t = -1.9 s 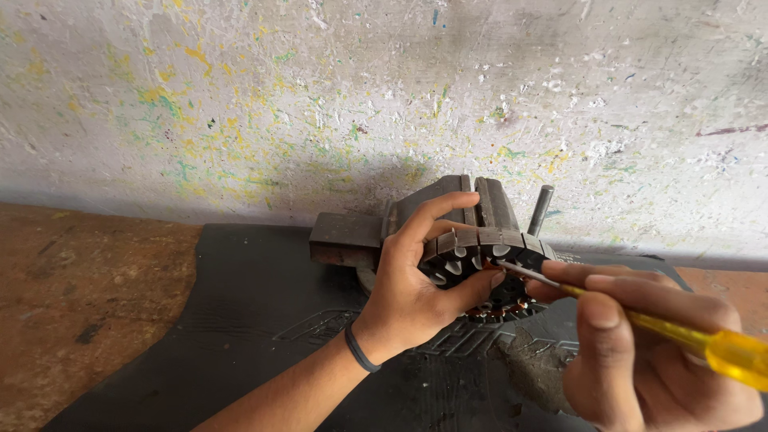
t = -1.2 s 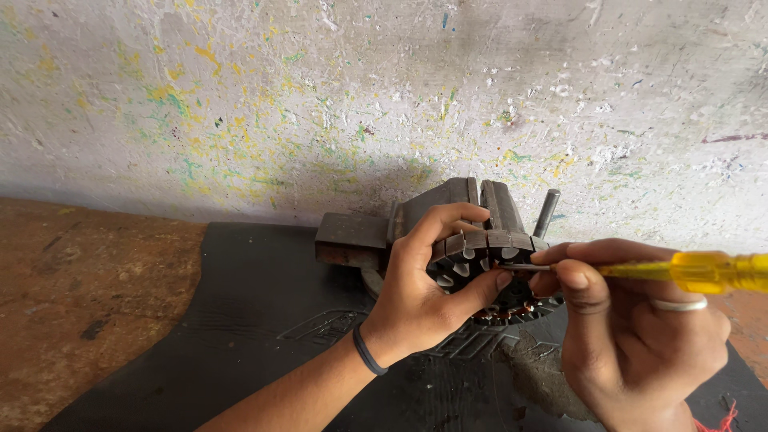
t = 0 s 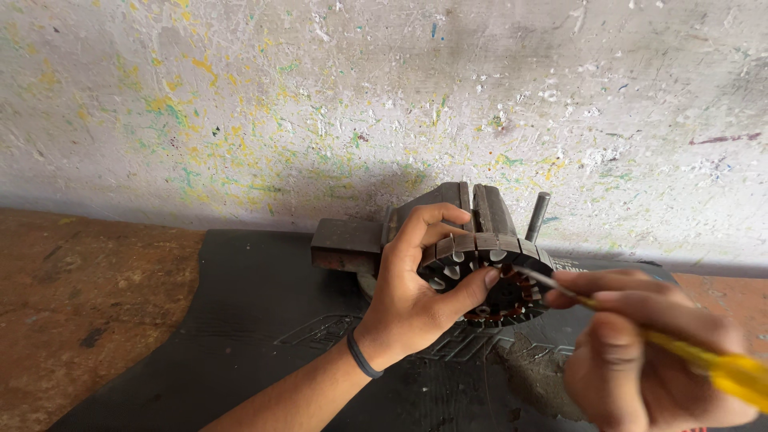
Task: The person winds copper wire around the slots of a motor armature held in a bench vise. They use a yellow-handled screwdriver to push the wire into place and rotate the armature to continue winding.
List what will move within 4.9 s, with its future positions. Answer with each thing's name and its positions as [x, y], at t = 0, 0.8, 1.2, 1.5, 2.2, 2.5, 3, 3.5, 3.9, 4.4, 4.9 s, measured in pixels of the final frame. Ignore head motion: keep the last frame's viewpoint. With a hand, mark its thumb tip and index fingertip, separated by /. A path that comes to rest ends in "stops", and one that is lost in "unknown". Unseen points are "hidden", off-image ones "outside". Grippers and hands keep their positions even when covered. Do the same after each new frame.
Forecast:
yellow-handled screwdriver: hidden [577, 289] [563, 366] stops
left hand: [495, 277]/[471, 216] [489, 283]/[473, 216] [479, 284]/[466, 214] [444, 301]/[462, 259] [501, 320]/[500, 300] [499, 316]/[493, 304] [493, 310]/[485, 301] [490, 294]/[485, 280] [478, 279]/[473, 273] [476, 284]/[469, 279] [478, 278]/[465, 266]
right hand: [612, 304]/[618, 285] [586, 313]/[606, 332] [588, 313]/[603, 331] [546, 362]/[576, 385] outside outside outside/[559, 427] [582, 305]/[558, 313] [567, 319]/[551, 326] [622, 274]/[591, 268] [635, 264]/[600, 247]

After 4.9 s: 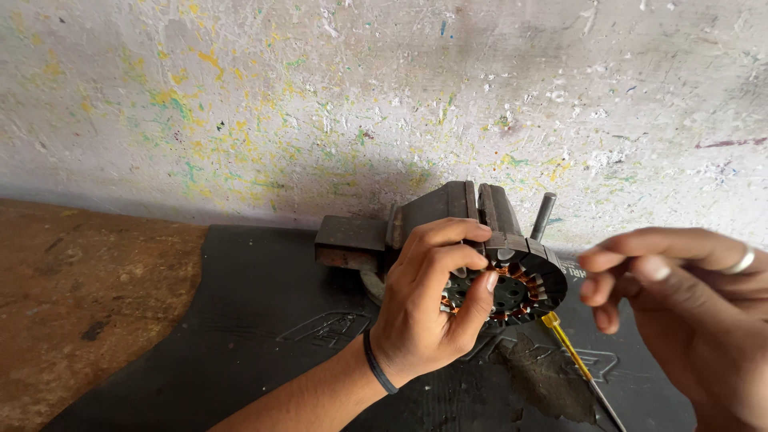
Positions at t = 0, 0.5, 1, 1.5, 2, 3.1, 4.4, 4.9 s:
copper wire: hidden hidden [492, 407] [517, 308] [515, 308] [511, 316] [505, 310] [515, 389]
left hand: [493, 275]/[480, 263] [493, 297]/[507, 222] [475, 300]/[506, 214] [470, 271]/[479, 232] [481, 273]/[489, 236] [495, 284]/[484, 242] [501, 282]/[505, 228] [502, 279]/[503, 226]
right hand: [648, 264]/[614, 247] [640, 274]/[617, 253] [502, 295]/[509, 273] [547, 310]/[550, 324] [543, 316]/[550, 335] [512, 371]/[561, 396] [526, 311]/[527, 335] [506, 329]/[519, 352]

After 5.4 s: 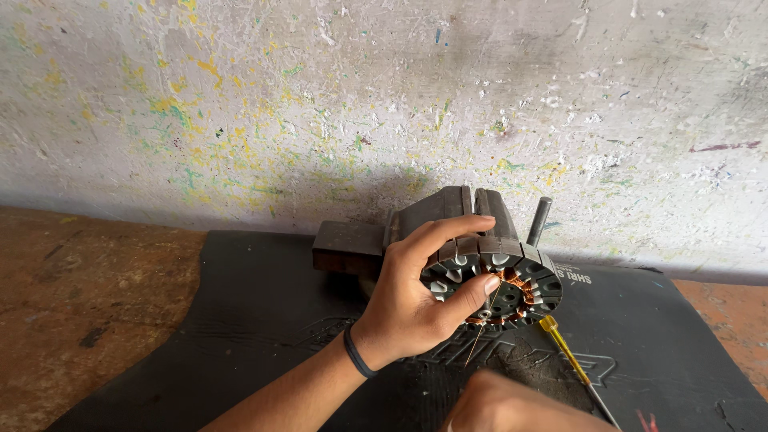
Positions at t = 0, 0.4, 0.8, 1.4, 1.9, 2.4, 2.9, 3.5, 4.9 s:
copper wire: [476, 341] [470, 357] [464, 373] [469, 379] [473, 339] [565, 386] [537, 342] [511, 282] [514, 317]
left hand: [490, 282]/[492, 223] [491, 282]/[486, 221] [486, 277]/[481, 219] [465, 276]/[479, 223] [470, 278]/[507, 283] [497, 300]/[488, 291] [483, 283]/[508, 263] [483, 287]/[488, 227] [476, 286]/[482, 260]

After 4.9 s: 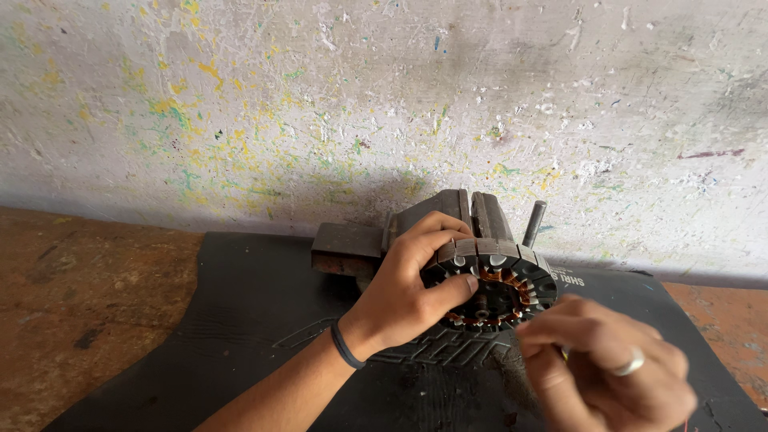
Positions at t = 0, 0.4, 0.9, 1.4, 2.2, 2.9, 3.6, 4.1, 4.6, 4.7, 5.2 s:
yellow-handled screwdriver: [549, 335] [549, 335] [549, 335] [549, 335] [629, 341] [599, 145] [589, 125] [588, 141] [581, 147] [588, 142] [583, 136]
copper wire: [506, 314] [491, 310] [476, 334] [482, 341] stops
left hand: [470, 285]/[476, 261] [473, 287]/[480, 243] [484, 287]/[480, 234] [487, 284]/[476, 219] [484, 280]/[476, 240] [487, 281]/[481, 241] [488, 274]/[478, 234] [488, 275]/[475, 234] [486, 277]/[475, 235] stops
right hand: [532, 327]/[531, 324] [477, 384]/[504, 388] outside [562, 314]/[577, 307] [657, 354]/[653, 343] [622, 127]/[616, 125] [528, 175]/[530, 164] [508, 226]/[519, 196] [506, 225]/[513, 211] [515, 225]/[521, 214] [510, 228]/[515, 217]

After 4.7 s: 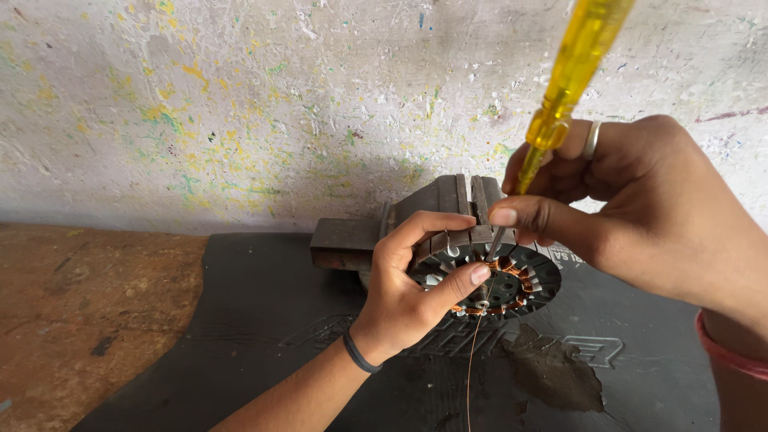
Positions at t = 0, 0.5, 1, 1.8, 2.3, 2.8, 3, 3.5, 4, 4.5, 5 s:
left hand: [485, 273]/[472, 227] [485, 275]/[478, 226] [483, 274]/[477, 228] [483, 277]/[478, 231] [491, 277]/[479, 229] [491, 279]/[479, 235] [491, 278]/[478, 237] [491, 280]/[478, 237] [490, 281]/[477, 241] [477, 281]/[481, 240] [473, 275]/[474, 246]
right hand: [512, 215]/[520, 202] [508, 219]/[514, 205] [508, 230]/[512, 215] [511, 215]/[504, 207] [529, 147]/[522, 164] [517, 156]/[514, 170] [514, 160]/[511, 177] [494, 172]/[496, 186] [485, 192]/[486, 199] [534, 198]/[525, 194] [491, 242]/[491, 237]

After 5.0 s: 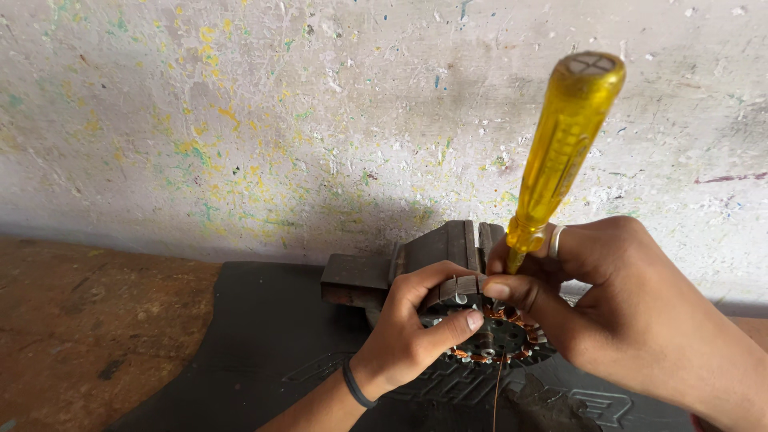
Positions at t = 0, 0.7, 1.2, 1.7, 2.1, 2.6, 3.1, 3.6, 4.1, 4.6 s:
yellow-handled screwdriver: [530, 222] hidden [600, 291] [603, 406] stops
metal vise handle: [542, 277] [542, 277] [542, 277] [542, 277] [542, 269] [559, 274] [570, 278] [555, 286] [551, 278] [539, 279]
left hand: [480, 321]/[482, 293] [443, 322]/[476, 280] [434, 304]/[459, 283] [431, 297]/[450, 293] [430, 296]/[449, 296] [429, 300]/[446, 299] [475, 238]/[464, 211] [483, 293]/[495, 226] [453, 376]/[497, 294] [482, 338]/[496, 292]
right hand: [499, 292]/[499, 286] [663, 196]/[651, 202] [613, 300]/[617, 312] [590, 313]/[594, 301] [535, 276]/[539, 257] [550, 255]/[548, 241] [507, 286]/[538, 228] [498, 277]/[543, 223] [501, 259]/[543, 230] [513, 289]/[542, 243]

